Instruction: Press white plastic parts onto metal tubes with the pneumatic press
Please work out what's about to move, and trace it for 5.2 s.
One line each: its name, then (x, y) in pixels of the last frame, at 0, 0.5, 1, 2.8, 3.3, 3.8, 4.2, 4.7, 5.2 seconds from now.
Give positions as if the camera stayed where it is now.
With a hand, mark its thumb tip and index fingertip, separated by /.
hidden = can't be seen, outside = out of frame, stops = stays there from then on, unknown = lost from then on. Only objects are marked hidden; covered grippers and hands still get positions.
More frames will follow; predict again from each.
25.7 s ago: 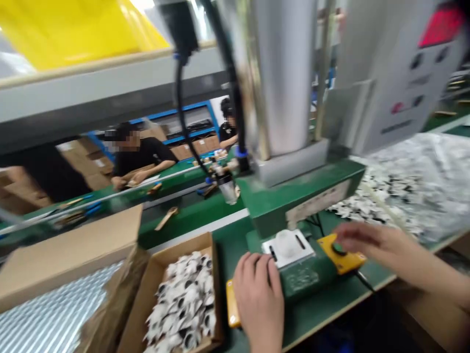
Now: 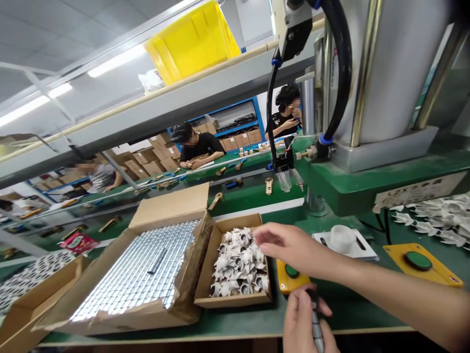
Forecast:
grey metal tube: (316, 329) (347, 235) (356, 240) hidden hidden (335, 249) (354, 232) (353, 243) (321, 278)
left hand: (295, 287)/(314, 291) (353, 209)/(346, 218) (346, 213)/(349, 223) unknown
right hand: (262, 251)/(255, 242) outside (403, 202)/(400, 201) (413, 263)/(401, 250) (346, 224)/(341, 215) (390, 199)/(390, 205) (388, 198)/(391, 198) (398, 210)/(404, 210) (403, 215)/(400, 215)

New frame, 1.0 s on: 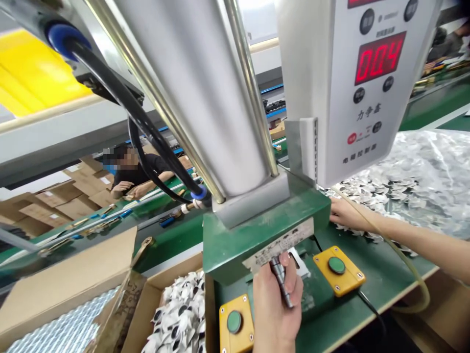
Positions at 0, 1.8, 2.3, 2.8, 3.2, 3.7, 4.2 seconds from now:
grey metal tube: (282, 281) hidden hidden (266, 298) (281, 270) (280, 287) (256, 344)
right hand: (324, 211)/(323, 209) (337, 278)/(329, 263) (270, 267)/(269, 251) (309, 218)/(312, 223) (315, 209)/(317, 208) (326, 216)/(330, 214) (330, 220)/(328, 220)

